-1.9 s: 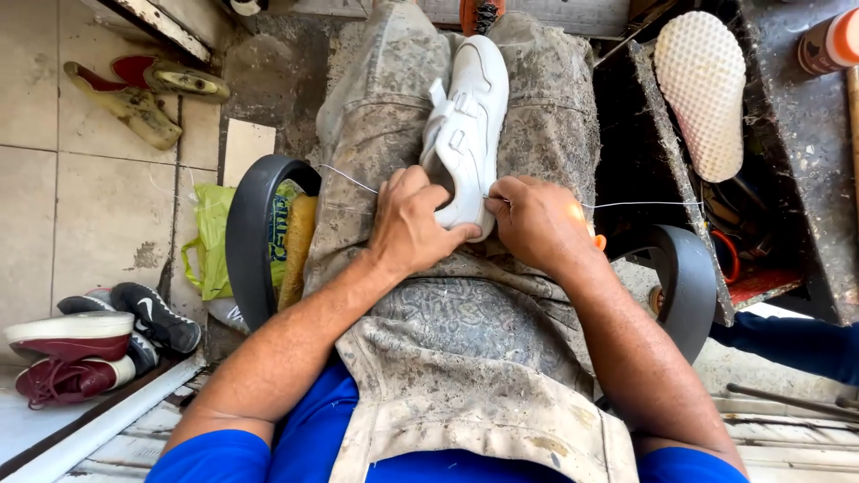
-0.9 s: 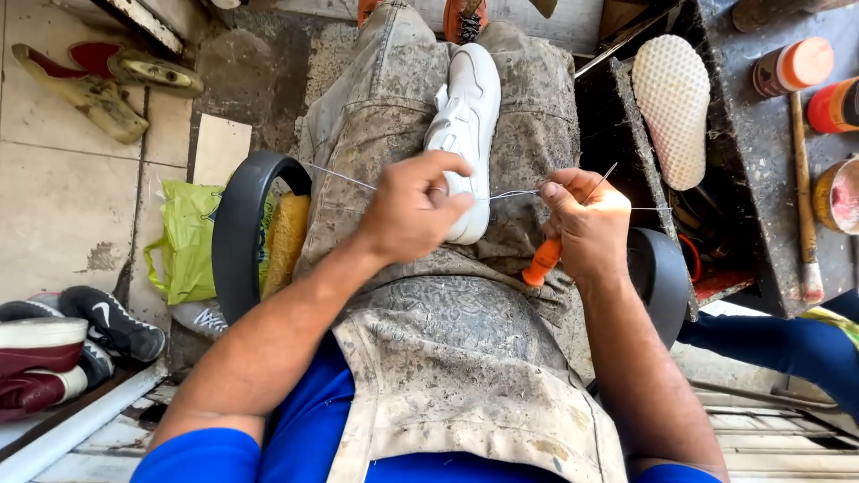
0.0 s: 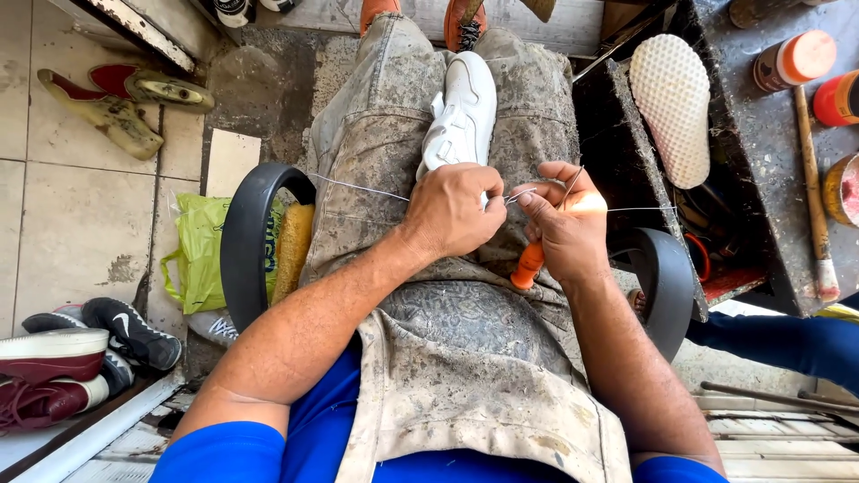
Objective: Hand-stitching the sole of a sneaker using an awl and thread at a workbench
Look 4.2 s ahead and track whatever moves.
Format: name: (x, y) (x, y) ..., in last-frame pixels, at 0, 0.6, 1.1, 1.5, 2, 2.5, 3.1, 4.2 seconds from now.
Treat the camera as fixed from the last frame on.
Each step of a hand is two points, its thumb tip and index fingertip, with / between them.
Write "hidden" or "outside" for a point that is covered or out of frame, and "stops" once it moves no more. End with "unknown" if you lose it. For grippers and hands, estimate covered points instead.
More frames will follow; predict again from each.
orange-handled stitching awl: (536, 251) (665, 266) (589, 246) hidden hidden hidden (531, 259) (531, 231)
white stitching thread: (517, 196) (508, 217) (492, 210) (500, 201) (422, 215) (376, 231) (507, 205) (507, 205)
left hand: (497, 195)/(493, 206) (470, 230)/(463, 187) (453, 247)/(437, 186) (167, 149)/(117, 121) (403, 224)/(393, 242) (269, 246)/(263, 282) (443, 220)/(427, 186) (448, 219)/(442, 181)
right hand: (523, 197)/(545, 172) (547, 289)/(551, 265) (522, 231)/(504, 183) unknown

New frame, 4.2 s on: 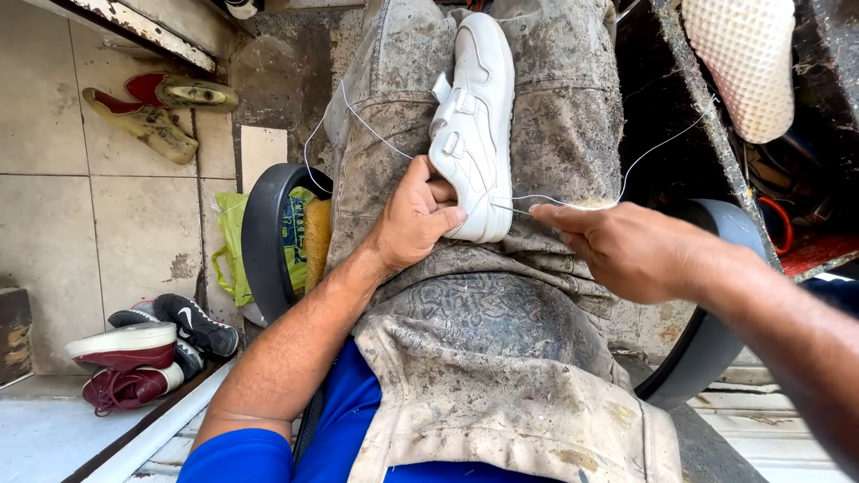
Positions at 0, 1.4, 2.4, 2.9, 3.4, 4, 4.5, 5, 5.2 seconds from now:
orange-handled stitching awl: (557, 221) (595, 253) (650, 208) (641, 222) (629, 228) (599, 249) (571, 268) (484, 269) (493, 272)
white stitching thread: (526, 197) (526, 197) (445, 221) (380, 227) (365, 249) (545, 201) (523, 211) (522, 204) (529, 208)
left hand: (465, 212)/(456, 171) (471, 207)/(463, 151) (380, 200)/(399, 202) (519, 244)/(486, 208) (494, 237)/(466, 220) (488, 257)/(451, 208) (447, 171)/(440, 161) (429, 110)/(434, 100) (432, 125)/(440, 69)
right hand: (563, 237)/(532, 206) (509, 214)/(500, 205) (537, 192)/(552, 188) (529, 197)/(539, 194) (516, 204)/(526, 203) (555, 245)/(578, 202) (529, 212)/(526, 206) (473, 270)/(469, 269) (490, 273)/(472, 272)

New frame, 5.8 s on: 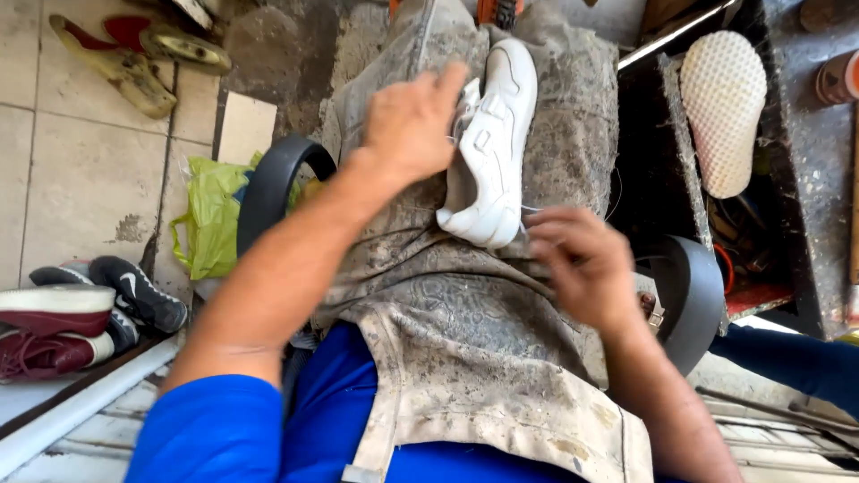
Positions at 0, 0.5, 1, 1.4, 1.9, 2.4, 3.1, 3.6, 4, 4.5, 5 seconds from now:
orange-handled stitching awl: (537, 260) (572, 254) (563, 255) (550, 258) (570, 266) (598, 277) (782, 343) (656, 285) (602, 261) (592, 276) (582, 290)
white stitching thread: (529, 212) (552, 204) (554, 189) (538, 168) (544, 263) (549, 203) (544, 208) (452, 213) (390, 204) (373, 212) (420, 199)
left hand: (437, 121)/(456, 79) (530, 198)/(546, 194) (533, 191)/(538, 199) (500, 180)/(508, 187) (446, 154)/(441, 133) (457, 177)/(456, 157) (261, 115)/(220, 69) (435, 212)/(425, 230) (259, 184)/(242, 221) (96, 186)/(92, 231) (355, 190)/(325, 147)
right hand: (530, 247)/(524, 242) (573, 195)/(590, 176) (555, 195)/(585, 170) (540, 208)/(565, 182) (574, 361)/(591, 346) (628, 253)/(650, 157) (664, 258)/(685, 213) (487, 236)/(536, 181) (478, 229)/(531, 205) (489, 228)/(536, 223) (577, 280)/(594, 243)

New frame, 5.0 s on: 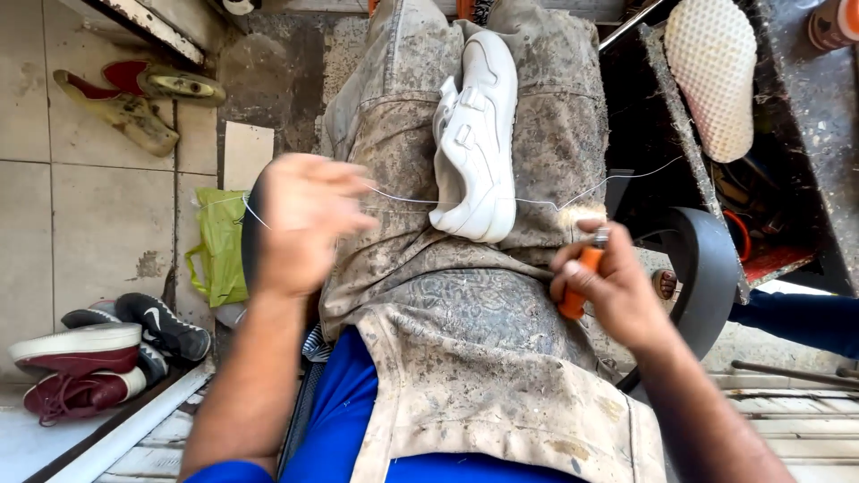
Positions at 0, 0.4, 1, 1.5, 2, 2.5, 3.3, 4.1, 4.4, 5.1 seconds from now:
orange-handled stitching awl: (582, 272) (558, 253) (560, 249) (565, 227) (547, 220) (628, 282) hidden (619, 245) stops
white stitching thread: (403, 199) (535, 206) (535, 206) (535, 206) (535, 206) (535, 206) (535, 206) (439, 185) (408, 130) (375, 223)
left hand: (337, 197)/(304, 159) (475, 207)/(472, 172) (472, 208)/(479, 179) (470, 211)/(478, 181) (472, 213)/(481, 187) (472, 210)/(481, 191) (490, 213)/(480, 191) (353, 158)/(370, 176) (468, 201)/(463, 197) (496, 228)/(465, 217)
right hand: (576, 263)/(589, 222) (558, 269)/(547, 234) (563, 263)/(552, 233) (575, 252)/(558, 220) (559, 242)/(531, 213) (537, 236)/(510, 218) (517, 217)/(519, 212) stops

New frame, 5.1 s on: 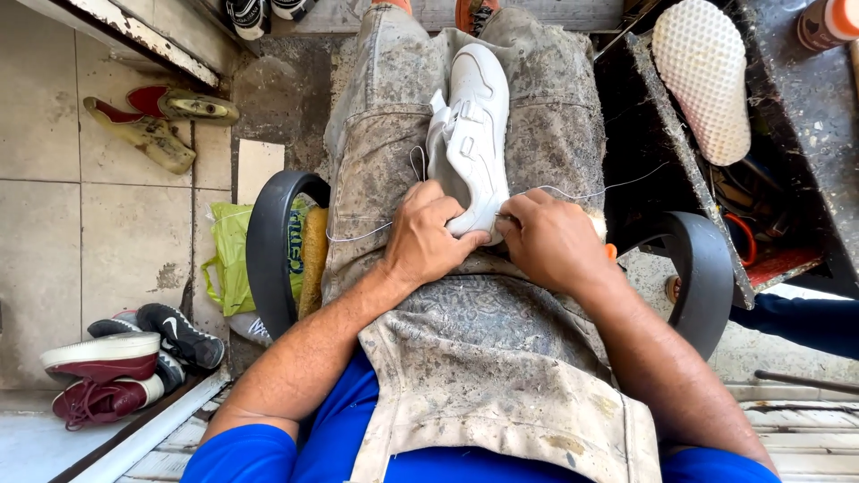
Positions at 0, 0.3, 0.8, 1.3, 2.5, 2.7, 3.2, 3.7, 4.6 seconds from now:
orange-handled stitching awl: (605, 250) (651, 213) (540, 241) (620, 283) (601, 242) (622, 250) (612, 243) (618, 245) (661, 222)
white stitching thread: (369, 233) (529, 200) (526, 199) (397, 214) (383, 201) (383, 201) (389, 195) (362, 216) (378, 220)
left hand: (484, 235)/(454, 226) (481, 241)/(452, 225) (449, 245)/(443, 206) (282, 175)/(207, 112) (466, 229)/(465, 152) (461, 233)/(460, 141) (330, 191)/(336, 195) (466, 225)/(455, 228) (489, 246)/(459, 229)
right hand: (502, 221)/(509, 216) (525, 222)/(574, 215) (515, 248)/(522, 214) (516, 220)/(517, 228) (500, 233)/(518, 227) (517, 225)/(527, 223) (506, 224)/(515, 215) (510, 224)/(513, 215) (525, 227)/(568, 224)

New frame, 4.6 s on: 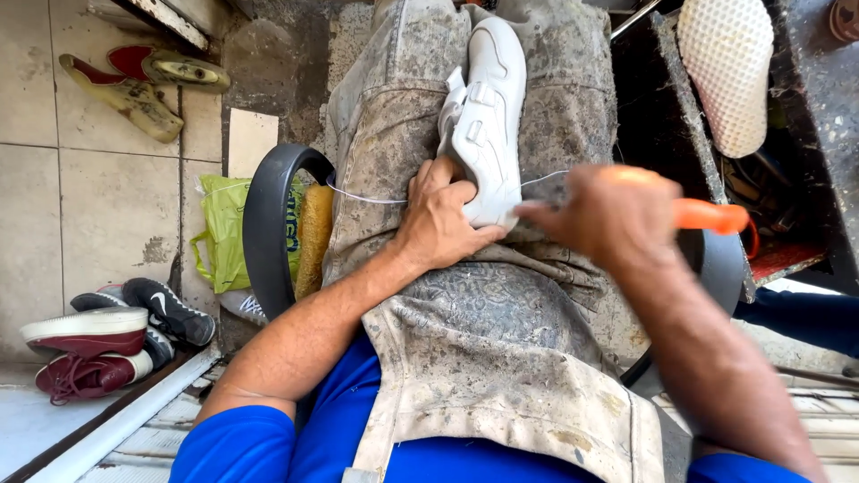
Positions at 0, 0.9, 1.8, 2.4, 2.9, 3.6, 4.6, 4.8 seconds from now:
orange-handled stitching awl: (678, 215) (597, 288) (619, 267) (638, 250) (696, 286) hidden (567, 270) (569, 272)
white stitching thread: (383, 201) (563, 206) (550, 256) (524, 217) (525, 205) (373, 238) (551, 200) (551, 200)
left hand: (497, 233)/(465, 214) (540, 209)/(538, 204) (485, 229)/(474, 180) (459, 237)/(447, 182) (379, 199)/(364, 152) (277, 233)/(269, 280) (477, 217)/(462, 181) (479, 217)/(466, 181)
right hand: (535, 214)/(580, 213) (539, 224)/(548, 201) (607, 384)/(613, 360) (540, 227)/(546, 144) (638, 233)/(668, 170) (491, 231)/(529, 206) (562, 279)/(552, 241) (564, 278)/(553, 240)

